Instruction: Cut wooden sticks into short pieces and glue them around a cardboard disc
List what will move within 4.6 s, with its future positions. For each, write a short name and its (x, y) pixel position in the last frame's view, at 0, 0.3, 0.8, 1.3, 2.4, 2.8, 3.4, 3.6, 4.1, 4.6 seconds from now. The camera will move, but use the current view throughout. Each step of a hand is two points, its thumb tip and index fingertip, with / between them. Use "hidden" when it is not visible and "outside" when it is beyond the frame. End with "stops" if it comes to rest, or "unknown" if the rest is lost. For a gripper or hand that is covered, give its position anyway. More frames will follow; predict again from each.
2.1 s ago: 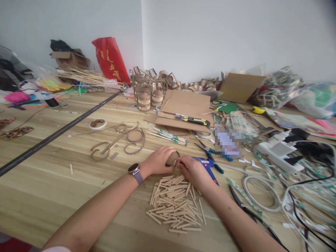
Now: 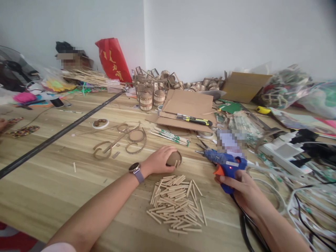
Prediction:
blue hot glue gun: (227, 165) (212, 175) (202, 178) (200, 179) (199, 180) (199, 180) (199, 179) (199, 179) (199, 180) (210, 168)
right hand: (217, 174)/(219, 173) (202, 182)/(201, 181) (194, 182)/(195, 184) (192, 182)/(195, 186) (191, 182)/(195, 188) (191, 182)/(195, 188) (191, 182)/(196, 188) (191, 182)/(196, 188) (191, 182)/(195, 187) (210, 170)/(207, 176)

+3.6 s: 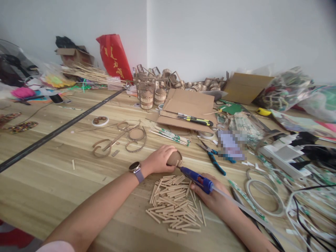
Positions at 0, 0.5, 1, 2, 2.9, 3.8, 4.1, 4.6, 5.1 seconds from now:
blue hot glue gun: (200, 180) (199, 181) (211, 168) (209, 166) stops
short wooden stick: hidden hidden hidden (173, 177) (180, 167) (179, 165) stops
right hand: (191, 182)/(196, 189) (191, 183)/(195, 187) (210, 170)/(207, 177) (176, 181)/(174, 181) (184, 165)/(181, 169) (181, 165)/(180, 161) (182, 165)/(174, 152) (180, 164)/(173, 154) (180, 164)/(175, 161)

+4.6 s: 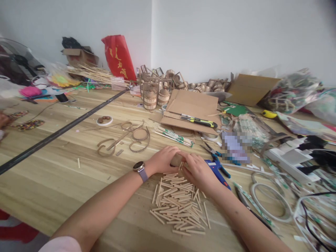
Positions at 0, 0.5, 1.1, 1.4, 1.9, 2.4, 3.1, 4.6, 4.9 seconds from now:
blue hot glue gun: (215, 169) (215, 169) (215, 169) (215, 169) (212, 168) (218, 166) (217, 174) (209, 175) (208, 175)
right hand: (184, 165)/(177, 155) (184, 165)/(180, 162) (185, 165)/(180, 163) (189, 164)/(188, 162) (212, 176)/(217, 177) (215, 176)/(218, 176) (205, 178)/(206, 182) (201, 177)/(198, 181) (201, 177)/(198, 180)

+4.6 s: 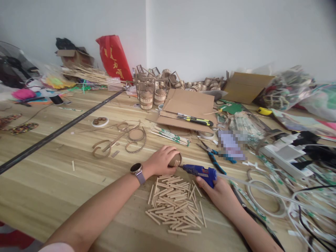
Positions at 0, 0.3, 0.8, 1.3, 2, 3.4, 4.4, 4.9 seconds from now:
blue hot glue gun: (204, 174) (203, 174) (203, 173) (204, 173) (208, 166) stops
right hand: (196, 176)/(194, 180) (197, 176)/(194, 179) (196, 176)/(194, 178) (197, 176)/(194, 178) (210, 170)/(207, 172) (179, 167)/(178, 170) stops

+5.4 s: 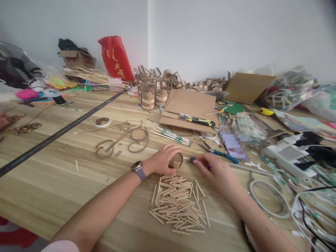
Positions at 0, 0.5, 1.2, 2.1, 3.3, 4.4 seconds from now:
blue hot glue gun: (208, 165) (210, 165) (211, 173) (204, 175) (203, 175) (210, 166)
right hand: (195, 161)/(196, 164) (208, 173)/(212, 173) (202, 176)/(201, 178) (197, 179)/(197, 181) (197, 179)/(194, 179) (210, 169)/(211, 175)

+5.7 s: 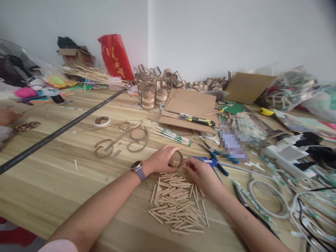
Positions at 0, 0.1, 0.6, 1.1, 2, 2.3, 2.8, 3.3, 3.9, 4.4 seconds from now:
blue hot glue gun: (210, 164) (210, 164) (210, 164) (210, 164) (209, 165) (208, 165) (219, 161) (209, 169) (204, 171) (203, 171)
right hand: (186, 167)/(184, 170) (184, 166)/(182, 169) (183, 164)/(179, 167) (182, 164)/(179, 167) (209, 167)/(217, 176) (206, 170)/(213, 179) (211, 166)/(212, 169) (200, 172)/(205, 180) (196, 174)/(194, 174) (196, 174)/(193, 173)

